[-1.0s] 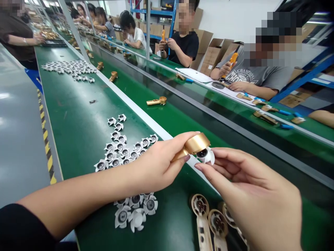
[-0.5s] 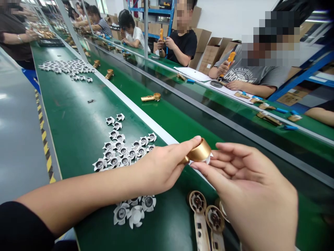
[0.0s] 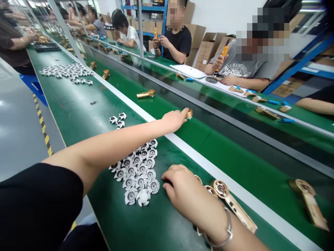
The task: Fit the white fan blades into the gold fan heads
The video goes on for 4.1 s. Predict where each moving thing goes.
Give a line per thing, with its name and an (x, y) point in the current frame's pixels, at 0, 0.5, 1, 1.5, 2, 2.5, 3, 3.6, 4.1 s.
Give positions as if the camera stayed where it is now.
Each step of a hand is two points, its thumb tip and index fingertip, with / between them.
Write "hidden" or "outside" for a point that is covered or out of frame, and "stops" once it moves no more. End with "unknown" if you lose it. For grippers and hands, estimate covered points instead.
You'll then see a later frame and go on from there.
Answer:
gold fan housing: (187, 114) (178, 119) stops
gold fan housing: (198, 181) (198, 181) (195, 182) (207, 173) (222, 179) (229, 184) (226, 184) (233, 191) (188, 121)
white fan blade: (153, 186) (189, 199) (246, 206) (229, 195) (237, 198) (234, 197) (232, 195) (237, 204) hidden
left hand: (186, 121)/(187, 110) (191, 154)/(178, 156) (194, 191)/(184, 190) (208, 185)/(204, 173) (211, 188)/(214, 177) (212, 187)/(223, 175) (213, 189)/(222, 178) (215, 196)/(225, 182) (185, 125)/(185, 117)
right hand: (168, 181)/(163, 182) (203, 198)/(200, 209) (257, 209)/(255, 214) (235, 196)/(235, 195) (243, 196)/(243, 196) (241, 196)/(242, 195) (240, 198)/(242, 199) (246, 198)/(261, 188) (170, 206)/(161, 201)

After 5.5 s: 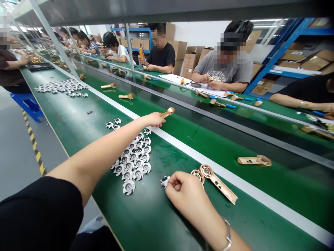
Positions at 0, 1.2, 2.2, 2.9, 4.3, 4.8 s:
gold fan housing: (167, 114) (180, 147) (174, 153) (171, 151) (152, 105) (152, 105)
gold fan housing: (255, 160) (255, 160) (255, 160) (255, 160) (191, 125) (182, 126)
white fan blade: (165, 182) (199, 156) (197, 162) (199, 161) hidden hidden
white fan blade: hidden hidden hidden hidden (145, 170) (188, 154)
left hand: (168, 122)/(165, 124) (172, 162)/(187, 148) (175, 167)/(189, 156) (175, 167)/(189, 157) (193, 129)/(190, 122) (180, 134)/(179, 135)
right hand: (173, 187)/(170, 191) (204, 165)/(201, 169) (195, 160)/(198, 142) (191, 167)/(193, 144) (152, 165)/(147, 170) (193, 154)/(193, 159)

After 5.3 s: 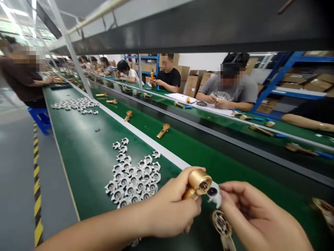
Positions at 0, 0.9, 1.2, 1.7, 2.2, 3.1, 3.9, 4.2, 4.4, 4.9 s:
gold fan housing: (197, 184) (212, 198) (187, 155) (173, 145) (159, 133) stops
gold fan housing: (224, 231) (224, 231) (224, 231) (224, 231) outside (255, 227) (193, 149) (184, 146) stops
gold fan housing: (325, 211) (325, 211) (325, 211) (325, 211) (325, 211) (325, 211) (325, 211) (325, 211) (229, 160) (251, 186)
white fan blade: (214, 195) (222, 209) (192, 156) hidden hidden hidden hidden hidden hidden hidden
white fan blade: hidden hidden (153, 188) (157, 181) outside (242, 222) hidden hidden hidden hidden
white fan blade: hidden hidden hidden hidden hidden hidden (146, 221) (145, 224) (164, 217) (226, 196)
left hand: (200, 207)/(203, 174) (201, 219)/(210, 179) (179, 160)/(191, 143) (182, 138)/(178, 129) outside/(220, 240) (220, 217)/(228, 191) (185, 142)/(181, 135) (208, 146)/(197, 133) (228, 161)/(219, 152) (210, 171)/(205, 160)
right hand: (219, 195)/(220, 194) (221, 189)/(226, 181) (184, 201)/(180, 196) (161, 187)/(155, 192) outside (243, 217)/(246, 217) (164, 225)/(155, 216) (154, 223)/(147, 223) (164, 223)/(155, 222) (232, 193)/(229, 196)

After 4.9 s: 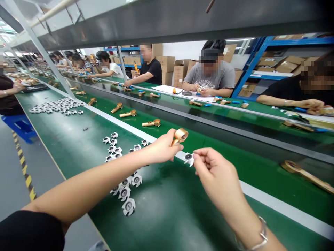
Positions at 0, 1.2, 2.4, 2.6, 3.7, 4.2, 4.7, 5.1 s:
gold fan housing: (179, 137) (178, 165) (160, 163) (155, 157) (141, 120) stops
gold fan housing: hidden hidden hidden hidden (204, 178) (173, 158) (182, 159) (185, 164)
white fan blade: (189, 159) (191, 166) (179, 172) (180, 163) hidden hidden hidden hidden
white fan blade: hidden hidden hidden hidden (167, 194) (193, 167) (191, 165) (194, 169)
left hand: (183, 146)/(181, 139) (188, 178)/(189, 164) (180, 188)/(184, 174) (179, 176)/(182, 161) (197, 179)/(200, 166) (178, 154)/(185, 153) (180, 167)/(186, 146) (182, 175)/(189, 149)
right hand: (194, 156)/(193, 159) (196, 165)/(202, 150) (180, 177)/(177, 160) (183, 163)/(179, 150) (177, 191)/(174, 197) (199, 162)/(196, 163) (196, 163)/(194, 163) (194, 155)/(198, 154)

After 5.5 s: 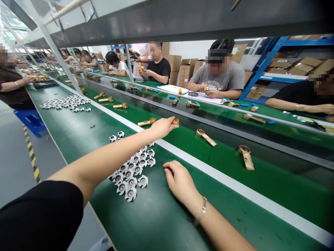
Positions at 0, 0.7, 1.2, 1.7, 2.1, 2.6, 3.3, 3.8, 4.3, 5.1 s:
gold fan housing: (174, 123) (129, 104) stops
gold fan housing: (206, 137) (204, 129) (180, 118) (165, 140) (157, 139) (156, 127) (144, 111) stops
gold fan housing: (246, 157) (246, 157) (246, 157) (246, 157) (246, 157) (246, 157) (194, 130) (168, 123) (171, 138) (176, 147)
white fan blade: (151, 162) (165, 159) (192, 142) (178, 146) (174, 146) (167, 122) hidden hidden hidden hidden
white fan blade: hidden hidden hidden hidden hidden (149, 151) (165, 143) (179, 136) (174, 133) (173, 141)
left hand: (176, 126)/(174, 118) (198, 130)/(196, 127) (174, 136)/(171, 122) (178, 166)/(178, 140) (177, 166)/(177, 140) (170, 133)/(168, 121) (200, 132)/(193, 132) (172, 126)/(171, 120) (169, 142)/(174, 125) (165, 147)/(172, 129)
right hand: (168, 168)/(162, 168) (171, 157)/(166, 158) (194, 139)/(191, 145) (184, 143)/(180, 144) (181, 146)/(180, 141) (175, 142)/(172, 141) (159, 153)/(154, 154) (181, 137)/(180, 141) (182, 136)/(181, 137) (180, 133)/(182, 129)

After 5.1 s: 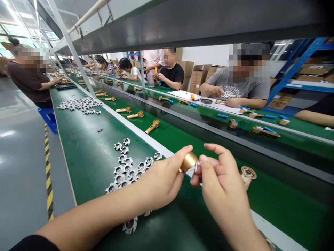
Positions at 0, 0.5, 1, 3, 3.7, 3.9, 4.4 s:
gold fan housing: (188, 162) (181, 137) (150, 120) stops
gold fan housing: (247, 177) (247, 177) hidden (216, 148) (166, 140) stops
white fan blade: hidden (150, 183) (160, 187) hidden hidden hidden hidden
pile of white fan blades: (130, 176) (130, 176) (130, 176) (130, 176) (130, 176) (110, 198) (139, 244)
left hand: (179, 170)/(189, 147) (183, 140)/(184, 130) unknown
right hand: (201, 155)/(202, 148) (159, 184)/(152, 185) (168, 185)/(161, 185) (200, 166)/(196, 164) (147, 185)/(154, 164) (135, 174)/(144, 154) (153, 220)/(158, 188)

